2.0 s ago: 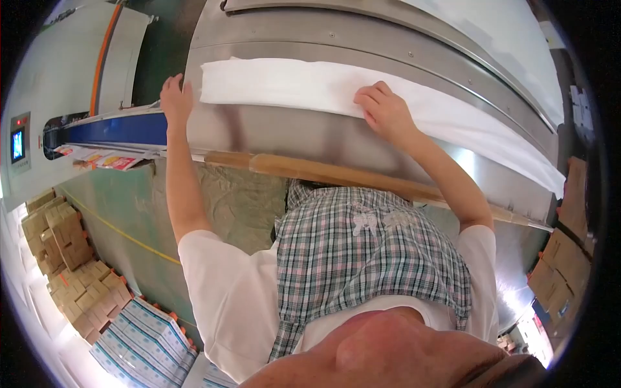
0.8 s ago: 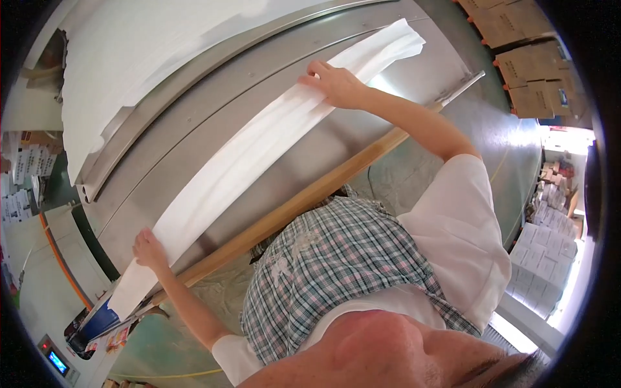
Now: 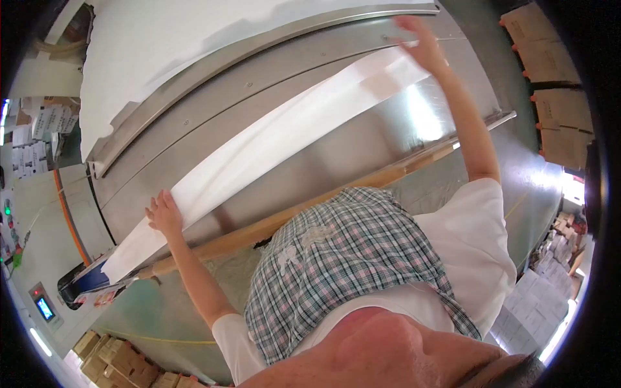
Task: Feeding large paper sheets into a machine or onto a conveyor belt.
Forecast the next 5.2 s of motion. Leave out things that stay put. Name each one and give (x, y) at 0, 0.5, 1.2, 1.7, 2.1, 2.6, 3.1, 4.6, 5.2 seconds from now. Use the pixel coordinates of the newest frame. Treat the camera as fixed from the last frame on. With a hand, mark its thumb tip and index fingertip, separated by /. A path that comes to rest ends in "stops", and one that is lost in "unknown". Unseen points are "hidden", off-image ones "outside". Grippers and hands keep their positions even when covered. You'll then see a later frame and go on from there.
long white folded paper stack: (260, 148) (258, 146) (262, 150) (242, 201) (245, 229) (228, 219) (232, 218) (136, 262) (129, 262)
right hand: (395, 44)/(394, 25) (302, 120)/(286, 112) (417, 49)/(419, 45) (387, 119)/(380, 105) (320, 149)/(310, 143) (288, 163)/(302, 161) (293, 160)/(304, 158) (197, 218)/(207, 206) (175, 235)/(177, 222)

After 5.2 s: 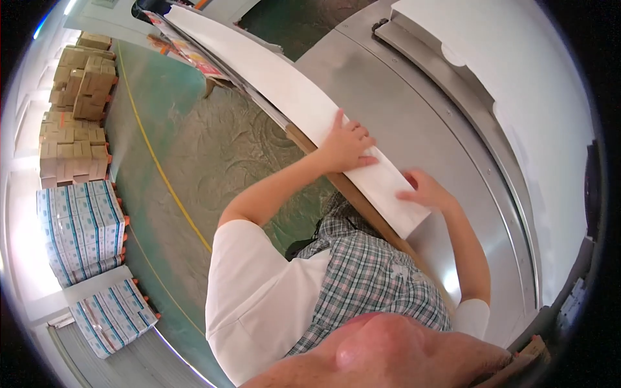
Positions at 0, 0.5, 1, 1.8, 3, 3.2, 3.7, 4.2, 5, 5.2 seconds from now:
long white folded paper stack: (306, 105) (298, 97) (369, 168) (406, 142) (408, 146) (408, 147) (421, 229) (400, 217) (463, 225) (427, 198)
left hand: (373, 160)/(369, 142) (373, 162)/(371, 142) (375, 124)/(376, 108) (340, 110)/(329, 107) (294, 85)/(309, 86) (297, 95)/(307, 94) (275, 82)/(272, 80) (281, 52)/(277, 47) (396, 142)/(386, 132) (406, 143)/(392, 135)
right hand: (396, 196)/(397, 181) (383, 194)/(388, 170) (492, 331)/(499, 318) (451, 272)/(461, 244) (452, 272)/(461, 245) (451, 271)/(460, 243) (443, 259)/(451, 237) (440, 212)/(461, 197) (499, 297)/(502, 289) (485, 282)/(488, 269)

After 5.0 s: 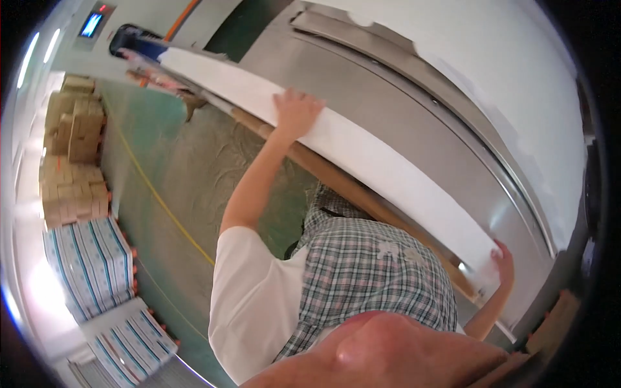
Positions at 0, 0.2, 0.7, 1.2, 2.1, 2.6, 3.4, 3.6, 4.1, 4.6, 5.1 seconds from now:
long white folded paper stack: (335, 139) (299, 128) (244, 98) (221, 91) outside outside outside outside outside outside hidden
long white folded paper stack: hidden hidden hidden hidden hidden hidden (441, 59) (445, 61) (446, 62) (455, 71) (468, 89)
left hand: (315, 106)/(307, 101) (323, 105)/(314, 102) (331, 113)/(321, 107) (307, 106)/(300, 101) outside outside outside (378, 16)/(359, 9) (372, 41)/(381, 12) (370, 44)/(377, 20) (355, 32)/(365, 5)
right hand: (494, 248)/(496, 239) (464, 229)/(466, 217) (391, 171)/(396, 164) (361, 156)/(370, 149) (428, 141)/(430, 146) (429, 142)/(431, 147) (429, 144)/(431, 147) (427, 143)/(429, 148) (430, 142)/(433, 146) (383, 18)/(389, 21) (491, 93)/(496, 97)

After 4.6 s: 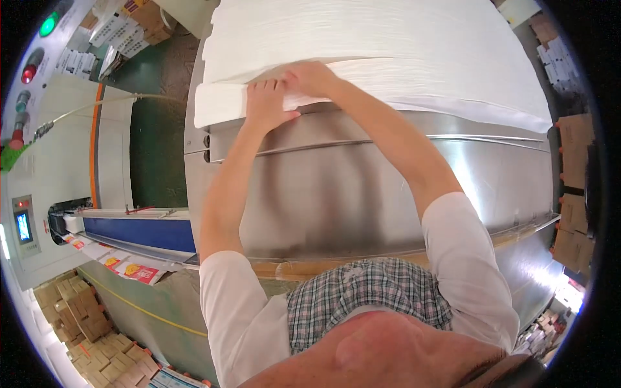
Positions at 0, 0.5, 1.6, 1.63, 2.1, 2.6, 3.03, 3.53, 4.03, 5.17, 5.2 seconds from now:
long white folded paper stack: (388, 85) (398, 84) (443, 92) (444, 90) (477, 132) (438, 222) (438, 215) (416, 223) (393, 217) (321, 192) (322, 191)
left hand: (293, 113)/(283, 82) (266, 107)/(256, 70) (211, 107)/(209, 82) (207, 106)/(204, 80) (172, 143)/(158, 118) (227, 244)/(215, 226) (202, 238)/(203, 208) (264, 222)/(271, 207) (276, 230)/(282, 210) (272, 190)/(278, 176) (272, 187)/(277, 172)
right hand: (290, 77)/(294, 74) (418, 71)/(421, 68) (531, 113)/(531, 98) (532, 111)/(533, 97) (556, 146)/(559, 132) (534, 205)/(533, 190) (539, 200)/(533, 184) (541, 183)/(539, 180) (436, 164)/(430, 168) (304, 169)/(296, 166) (318, 177)/(310, 173)

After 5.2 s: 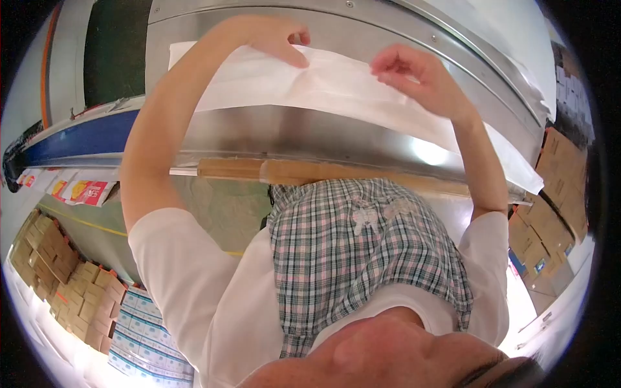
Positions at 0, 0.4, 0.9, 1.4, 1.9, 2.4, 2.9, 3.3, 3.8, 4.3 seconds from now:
long white folded paper stack: (364, 90) (393, 100) (395, 93) (385, 83) (383, 82) (383, 86) (356, 84) (404, 98) (390, 110) (323, 105)
left hand: (301, 69)/(304, 53) (382, 167)/(396, 142) (331, 127)/(333, 97) (181, 66)/(171, 54) (209, 69)/(202, 66) (266, 33)/(251, 39) (144, 87)/(134, 89) (282, 74)/(265, 63) (345, 91)/(322, 78) (357, 132)/(348, 118)
right hand: (386, 74)/(375, 66) (403, 104)/(404, 87) (349, 91)/(354, 84) (328, 98)/(308, 86) (329, 112)/(310, 99) (373, 118)/(367, 106) (472, 145)/(474, 137) (521, 134)/(523, 131) (515, 145)/(513, 130) (477, 160)/(466, 137)

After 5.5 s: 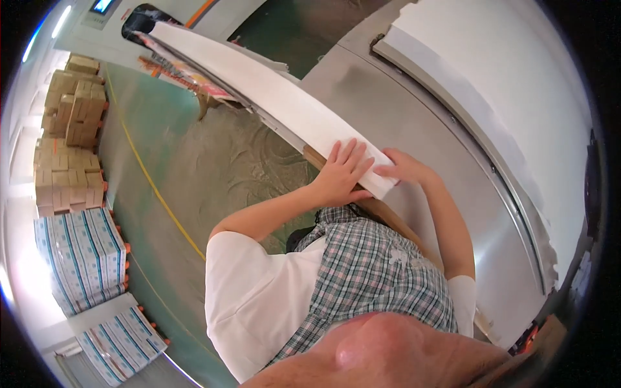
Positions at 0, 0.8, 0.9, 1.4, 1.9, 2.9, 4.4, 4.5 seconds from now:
long white folded paper stack: (272, 92) outside outside outside outside outside hidden hidden
left hand: (366, 191)/(370, 159) (380, 12)/(380, 13) (382, 12)/(385, 14) (381, 13)/(384, 15) (383, 19)/(381, 23) (386, 10)/(384, 11) (378, 13)/(383, 15) (379, 13)/(383, 15)
right hand: (376, 171)/(379, 162) (463, 172)/(465, 173) stops

